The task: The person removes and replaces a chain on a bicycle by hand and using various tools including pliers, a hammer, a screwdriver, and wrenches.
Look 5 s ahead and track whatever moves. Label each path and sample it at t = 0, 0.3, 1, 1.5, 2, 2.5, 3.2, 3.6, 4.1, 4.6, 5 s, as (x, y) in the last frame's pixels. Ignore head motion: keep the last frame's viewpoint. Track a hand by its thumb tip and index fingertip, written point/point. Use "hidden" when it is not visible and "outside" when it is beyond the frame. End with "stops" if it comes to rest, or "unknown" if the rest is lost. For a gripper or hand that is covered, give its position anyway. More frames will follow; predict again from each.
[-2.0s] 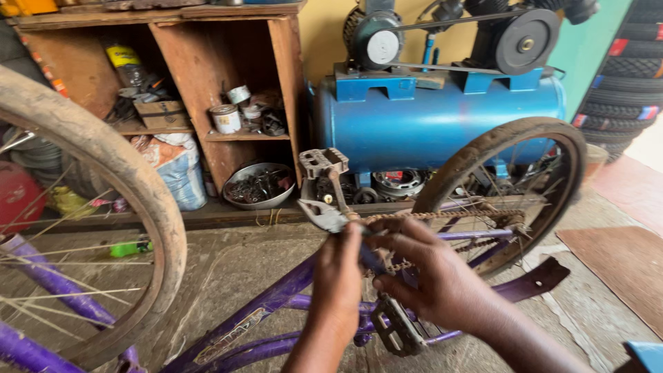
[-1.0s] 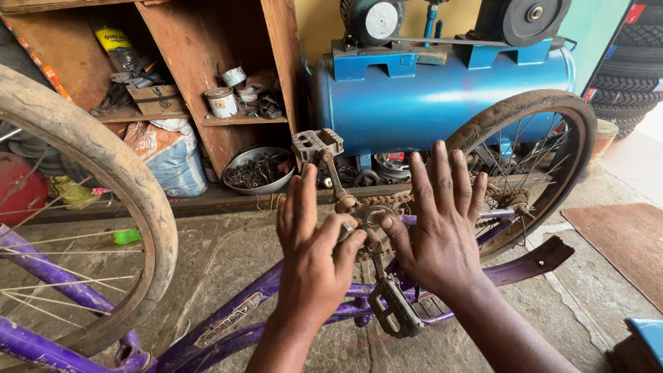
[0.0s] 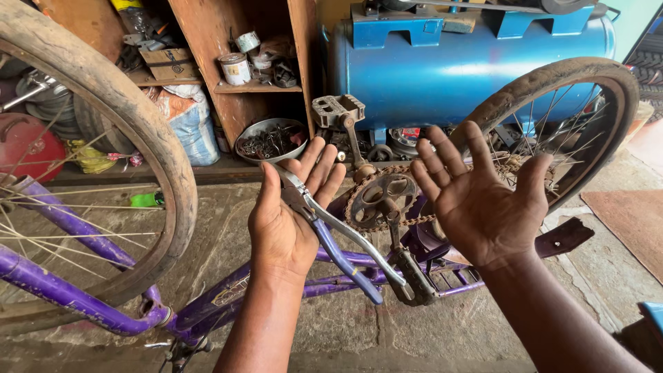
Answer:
blue-handled pliers: (329, 230) (330, 234) (338, 243) (356, 266) (380, 254) (279, 208) (137, 369) (564, 267) (534, 363) outside outside
purple bicycle: (357, 223) (357, 223) (357, 223) (357, 223) (357, 223) (281, 263) (357, 220) stops
left hand: (260, 164)/(298, 166) (266, 165)/(303, 171) (328, 165)/(341, 186) (320, 175)/(329, 169) (152, 209)/(159, 210) (194, 225)/(161, 206) (232, 268)/(212, 260) (391, 247)/(376, 230) (546, 290)/(519, 275) (519, 275)/(498, 263) (409, 223)/(393, 219)
right hand: (565, 147)/(468, 121) (553, 149)/(457, 128) (359, 267)/(351, 213) (366, 243)/(375, 207) (327, 198)/(330, 209) (273, 194)/(274, 196) (288, 255)/(302, 237) (465, 200)/(462, 202) (483, 362)/(504, 358) outside/(509, 370) (463, 312)/(449, 306)

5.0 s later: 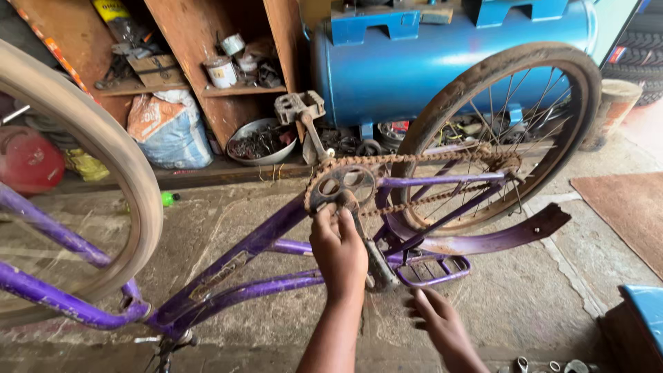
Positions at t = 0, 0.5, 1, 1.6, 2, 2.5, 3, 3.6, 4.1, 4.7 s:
blue-handled screwdriver: hidden hidden outside outside outside (550, 272) (388, 197) (400, 200) (399, 203) (370, 196)
left hand: (346, 208)/(335, 205) (371, 219)/(345, 198) (495, 273)/(487, 258) (494, 273)/(483, 257) (463, 260)/(453, 245) (343, 200)/(333, 191) (382, 241)/(355, 243) (383, 243)/(363, 240) (384, 247)/(350, 231) (388, 247)/(351, 245)
right hand: (420, 296)/(411, 291) (418, 271)/(396, 271) outside outside outside (546, 273)/(550, 251) (393, 210)/(394, 202) (394, 198)/(391, 200) (395, 200)/(392, 203) (363, 206)/(367, 194)

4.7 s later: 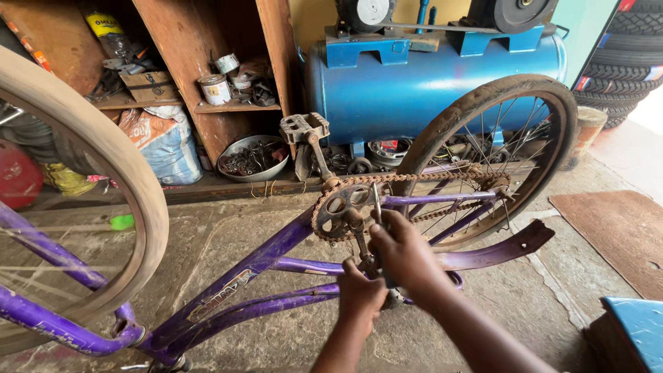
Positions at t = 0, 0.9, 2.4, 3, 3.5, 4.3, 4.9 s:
blue-handled screwdriver: (379, 220) (366, 217) (349, 228) (368, 228) (342, 232) (352, 222) (343, 219)
purple bicycle: (309, 223) (309, 223) (315, 219) (330, 219) (298, 228) (314, 231) (299, 224)
left hand: (394, 268)/(356, 266) (403, 239)/(394, 231) (402, 236)/(426, 249) (432, 238)/(452, 255) (400, 269)/(383, 273) (359, 228)/(347, 227) (348, 226)/(334, 225)
right hand: (373, 230)/(375, 218) (350, 250)/(361, 214) (336, 250)/(339, 256) (355, 252)/(364, 261) (327, 258)/(338, 263) (393, 224)/(387, 222) (518, 83)/(527, 74)

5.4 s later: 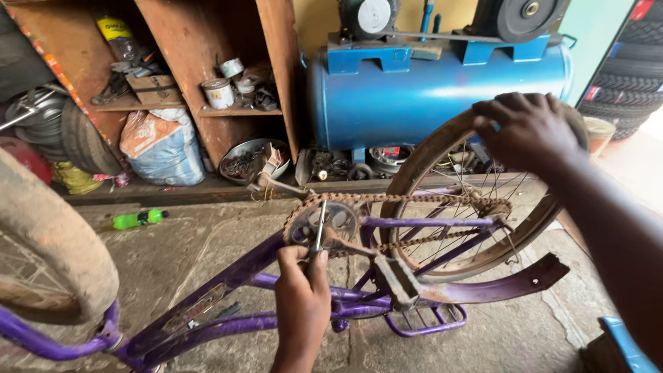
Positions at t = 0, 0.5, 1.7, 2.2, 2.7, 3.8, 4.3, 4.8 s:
blue-handled screwdriver: (317, 245) (315, 247) (328, 316) (376, 272) (413, 232) (401, 215) (408, 242) (423, 248)
purple bicycle: (285, 240) (284, 240) (277, 252) (277, 252) (287, 247) stops
rusty bicycle chain: (399, 198) (399, 198) (370, 228) (373, 226) (374, 225) (367, 243) (373, 276) (391, 290)
left hand: (323, 254)/(311, 257) (319, 255)/(308, 257) (335, 328)/(332, 330) (303, 277)/(325, 292) (264, 278)/(261, 272) (302, 268)/(307, 266) (301, 324)/(306, 321) outside/(343, 371)
right hand: (476, 121)/(476, 101) (510, 81)/(510, 93) (380, 208)/(384, 204) (382, 235)/(369, 249) (388, 227)/(390, 215) (383, 214)/(387, 207) (392, 259)/(392, 254) (414, 266)/(409, 258)

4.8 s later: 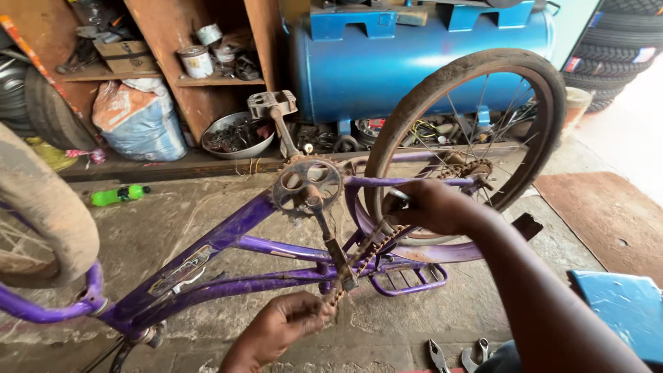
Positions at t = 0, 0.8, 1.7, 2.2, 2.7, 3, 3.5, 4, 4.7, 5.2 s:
blue-handled screwdriver: (404, 198) (490, 75) (534, 75) (590, 52) (552, 77) (648, 104) (595, 109) (573, 170) (548, 241) (484, 181)
rusty bicycle chain: (375, 243) (426, 163) (433, 163) (451, 146) (433, 147) (494, 124) (494, 160) (496, 186) (432, 258) (432, 283)
left hand: (323, 323)/(330, 315) (387, 243)/(372, 219) (406, 252)/(405, 229) (427, 197)/(417, 183) (404, 226)/(409, 222) (488, 143)/(493, 125) (485, 171)/(483, 155) (452, 165)/(455, 162) (412, 277)/(412, 263) (314, 246)/(305, 232)
right hand: (395, 215)/(391, 208) (478, 82)/(463, 80) (522, 79)/(498, 73) (560, 66)/(545, 61) (545, 88)/(522, 71) (605, 88)/(603, 63) (597, 127)/(583, 92) (576, 164)/(568, 135) (549, 244)/(536, 232) (445, 151)/(432, 145)

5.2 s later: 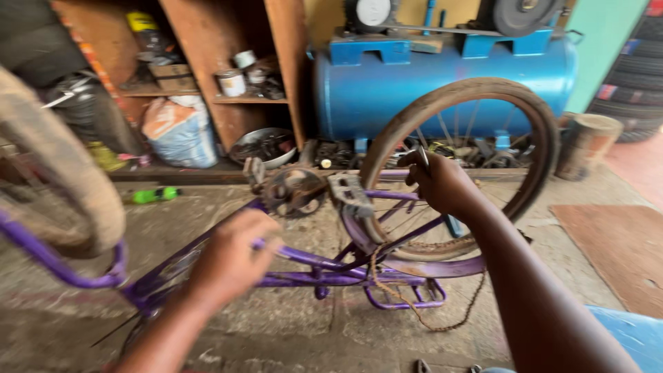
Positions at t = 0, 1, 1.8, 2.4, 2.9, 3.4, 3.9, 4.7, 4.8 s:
blue-handled screwdriver: (440, 197) (438, 243) (410, 240) (413, 230) (341, 285) (380, 286) (381, 338) stops
purple bicycle: (259, 209) (259, 203) (257, 203) (246, 204) (247, 205) (261, 206) (256, 198) (268, 216) (273, 218)
left hand: (280, 242)/(275, 230) (8, 201)/(20, 211) (6, 213)/(4, 221) (56, 203)/outside (245, 226)/(239, 216) (267, 240)/(258, 228) (245, 188)/(250, 191) (334, 172)/(332, 172) (341, 174)/(331, 178)
right hand: (412, 170)/(405, 164) (412, 191)/(409, 190) (393, 194)/(388, 189) (338, 167)/(333, 168) (236, 247)/(254, 227) (307, 244)/(312, 253) (342, 249)/(351, 252) outside outside

